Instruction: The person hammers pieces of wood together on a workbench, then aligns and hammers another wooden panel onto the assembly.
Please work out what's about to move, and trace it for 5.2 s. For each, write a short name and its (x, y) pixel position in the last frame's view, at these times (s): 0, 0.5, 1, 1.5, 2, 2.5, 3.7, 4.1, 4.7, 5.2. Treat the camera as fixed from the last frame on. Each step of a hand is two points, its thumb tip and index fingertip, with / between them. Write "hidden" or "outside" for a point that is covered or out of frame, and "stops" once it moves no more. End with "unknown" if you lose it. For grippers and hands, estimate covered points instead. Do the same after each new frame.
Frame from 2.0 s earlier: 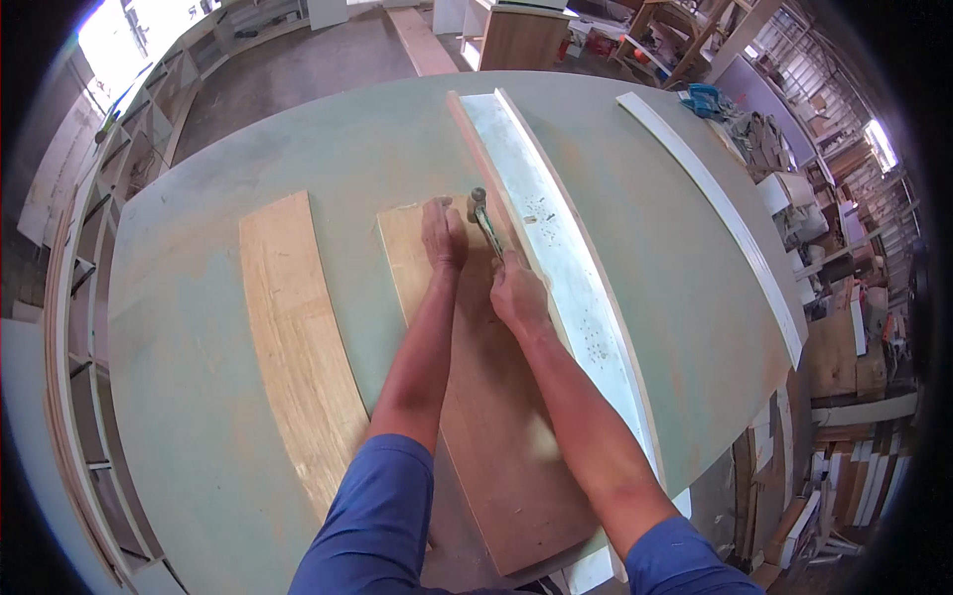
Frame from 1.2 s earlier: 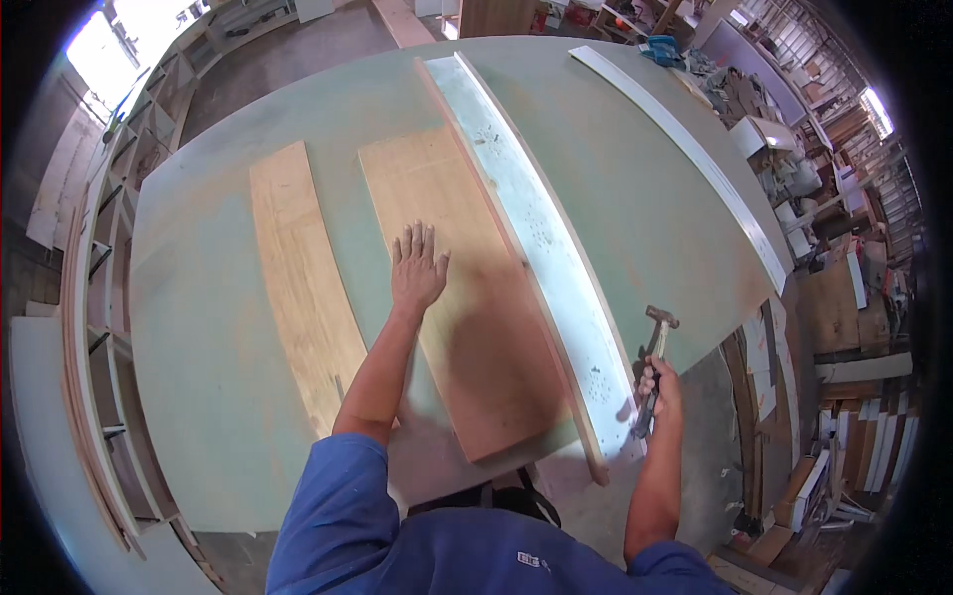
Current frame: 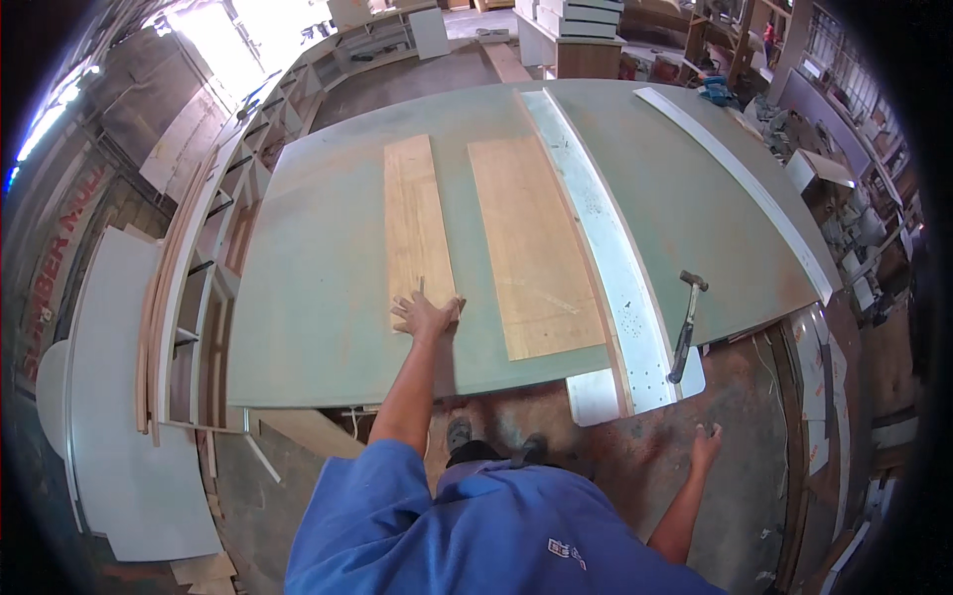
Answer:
narrow plywood board: (415, 226) (410, 229) (334, 245) (321, 252) stops
wide plywood panel: (313, 434) (313, 434) (313, 434) (313, 434) (307, 436) (293, 442) (263, 367) (431, 328) (421, 318) (422, 303)
left hand: (458, 303)/(414, 293) (432, 306)/(384, 290) (317, 322)/(291, 317) (285, 419)/(278, 416) (320, 426)/(300, 402) (307, 432)/(296, 409) (155, 261)/(137, 235) (332, 403)/(332, 401) (359, 394)/(355, 396) (364, 361)/(359, 378)
right hand: (700, 425)/(714, 422) (696, 420)/(713, 419) (625, 375)/(643, 365) (535, 335)/(542, 322) (575, 487)/(582, 480) (544, 551)/(552, 548) (368, 418)/(390, 411) (511, 321)/(527, 336) (491, 300)/(502, 295) (496, 413)/(513, 408)

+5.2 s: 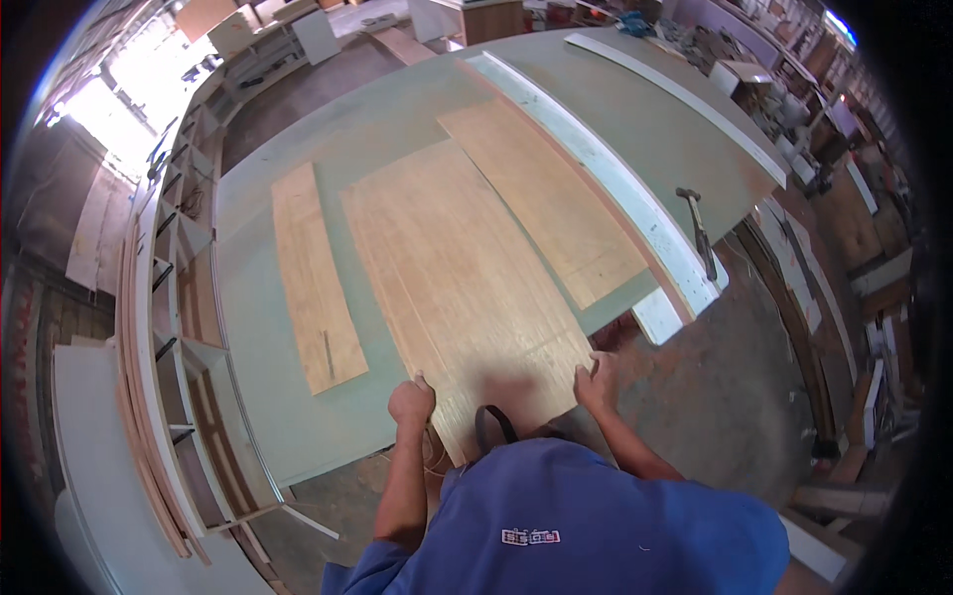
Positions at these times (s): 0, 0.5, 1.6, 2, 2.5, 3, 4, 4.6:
narrow plywood board: (310, 278) (310, 278) (309, 272) (309, 272) (315, 278) (348, 300) (353, 295) (356, 295)
wide plywood panel: (459, 290) (468, 287) (451, 266) (453, 260) (444, 246) stops
left hand: (419, 375)/(416, 396) (423, 364)/(418, 386) (360, 336)/(311, 340) (361, 338)/(308, 334) (370, 346)/(316, 342) (417, 375)/(359, 372) (374, 338)/(343, 342) (375, 336)/(344, 339)
right hand: (577, 367)/(591, 356) (595, 364)/(610, 361) (581, 383)/(602, 353) (522, 403)/(510, 368) (505, 374)/(496, 341) (506, 372)/(497, 337) stops

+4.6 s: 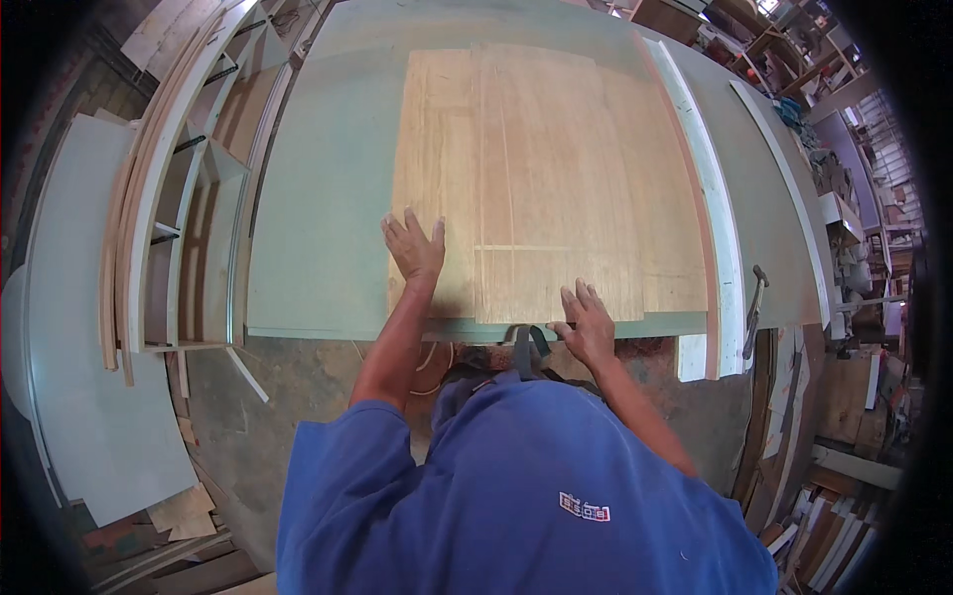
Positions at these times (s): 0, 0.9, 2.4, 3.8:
left hand: (440, 222)/(406, 209) (436, 220)/(402, 206) (455, 425)/(448, 421) (381, 298)/(373, 290)
right hand: (554, 326)/(568, 290) (549, 327)/(564, 289) (547, 454)/(551, 454) (494, 381)/(495, 374)

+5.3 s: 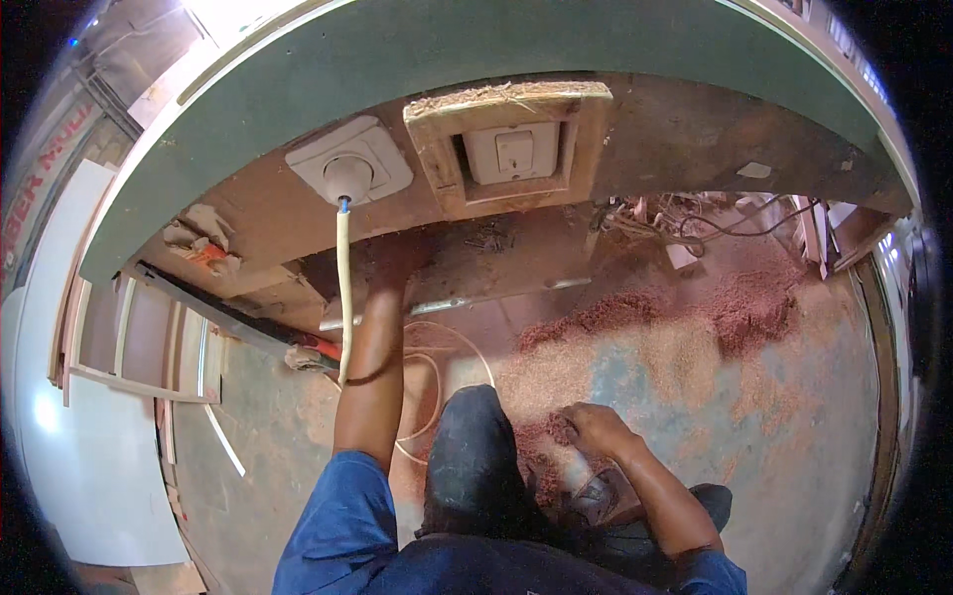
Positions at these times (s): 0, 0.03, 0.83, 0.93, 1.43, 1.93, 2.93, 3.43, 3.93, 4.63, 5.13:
small nail: hidden hidden hidden hidden hidden hidden hidden (279, 29) (352, 22) (357, 27) hidden
left hand: (428, 222)/(424, 206) (439, 224)/(436, 208) (492, 234)/(497, 223) (496, 237)/(502, 227) (493, 241)/(506, 235) (476, 226)/(471, 211) (641, 224)/(622, 173) (289, 23)/(291, 31) (361, 17)/(363, 16) (368, 24)/(372, 10) (319, 21)/(306, 28)
right hand: (565, 429)/(563, 420) (564, 430)/(562, 420) (562, 432)/(561, 424) (562, 432)/(561, 424) (563, 429)/(561, 424) (562, 425)/(564, 420) (884, 175)/(888, 177) unknown

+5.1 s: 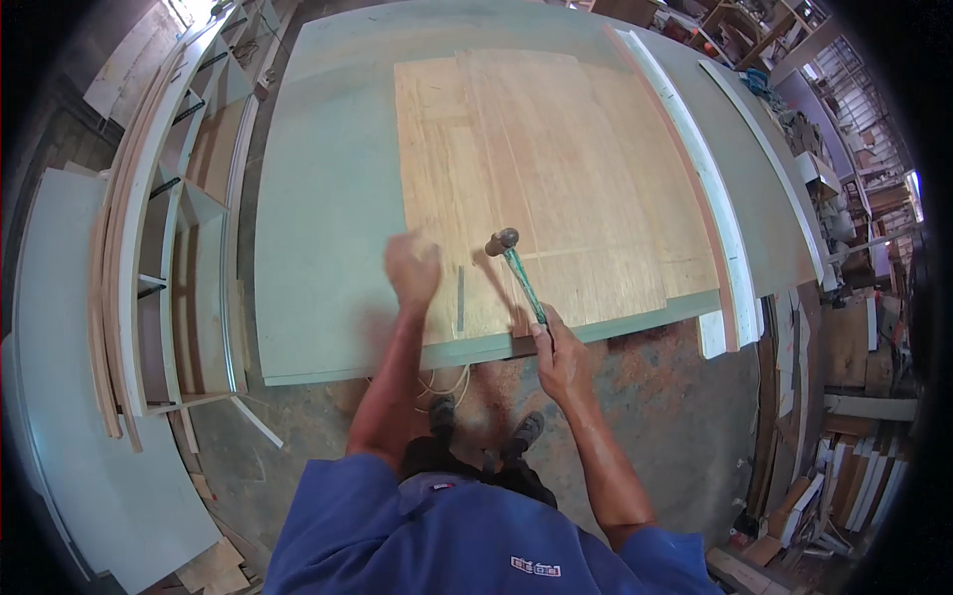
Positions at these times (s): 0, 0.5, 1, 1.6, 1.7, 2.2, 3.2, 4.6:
hammer: (524, 283) (533, 281) (569, 293) (524, 308) (509, 295) (502, 298) (532, 302) (519, 463)
left hand: (435, 242)/(421, 234) (433, 216)/(406, 223) (433, 216)/(406, 222) (433, 214)/(407, 221) (439, 211)/(412, 219) (438, 210)/(411, 218) (431, 214)/(403, 221) (490, 292)/(476, 253)
right hand: (540, 326)/(543, 304) (545, 323)/(548, 297) (559, 321)/(565, 290) (547, 333)/(551, 303) (531, 330)/(530, 306) (520, 331)/(523, 311) (520, 329)/(529, 332) (514, 483)/(519, 490)

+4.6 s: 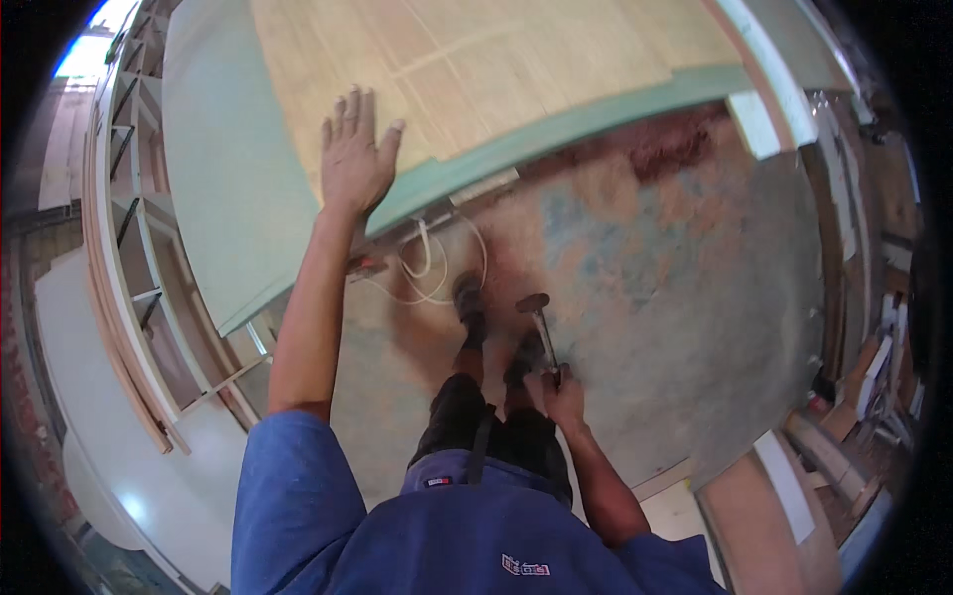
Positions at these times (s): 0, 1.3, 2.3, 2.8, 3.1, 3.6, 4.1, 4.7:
hammer: (546, 342) (507, 401) (502, 398) stops
left hand: (399, 129)/(366, 92) (433, 168)/(427, 157) (416, 163)/(406, 152) (433, 153)/(425, 141) (440, 151)/(434, 138) (432, 179)/(427, 161) (403, 181)/(391, 167) (459, 170)/(453, 156)
right hand: (543, 370)/(554, 377) (494, 402)/(498, 412) (489, 402)/(495, 410) stops

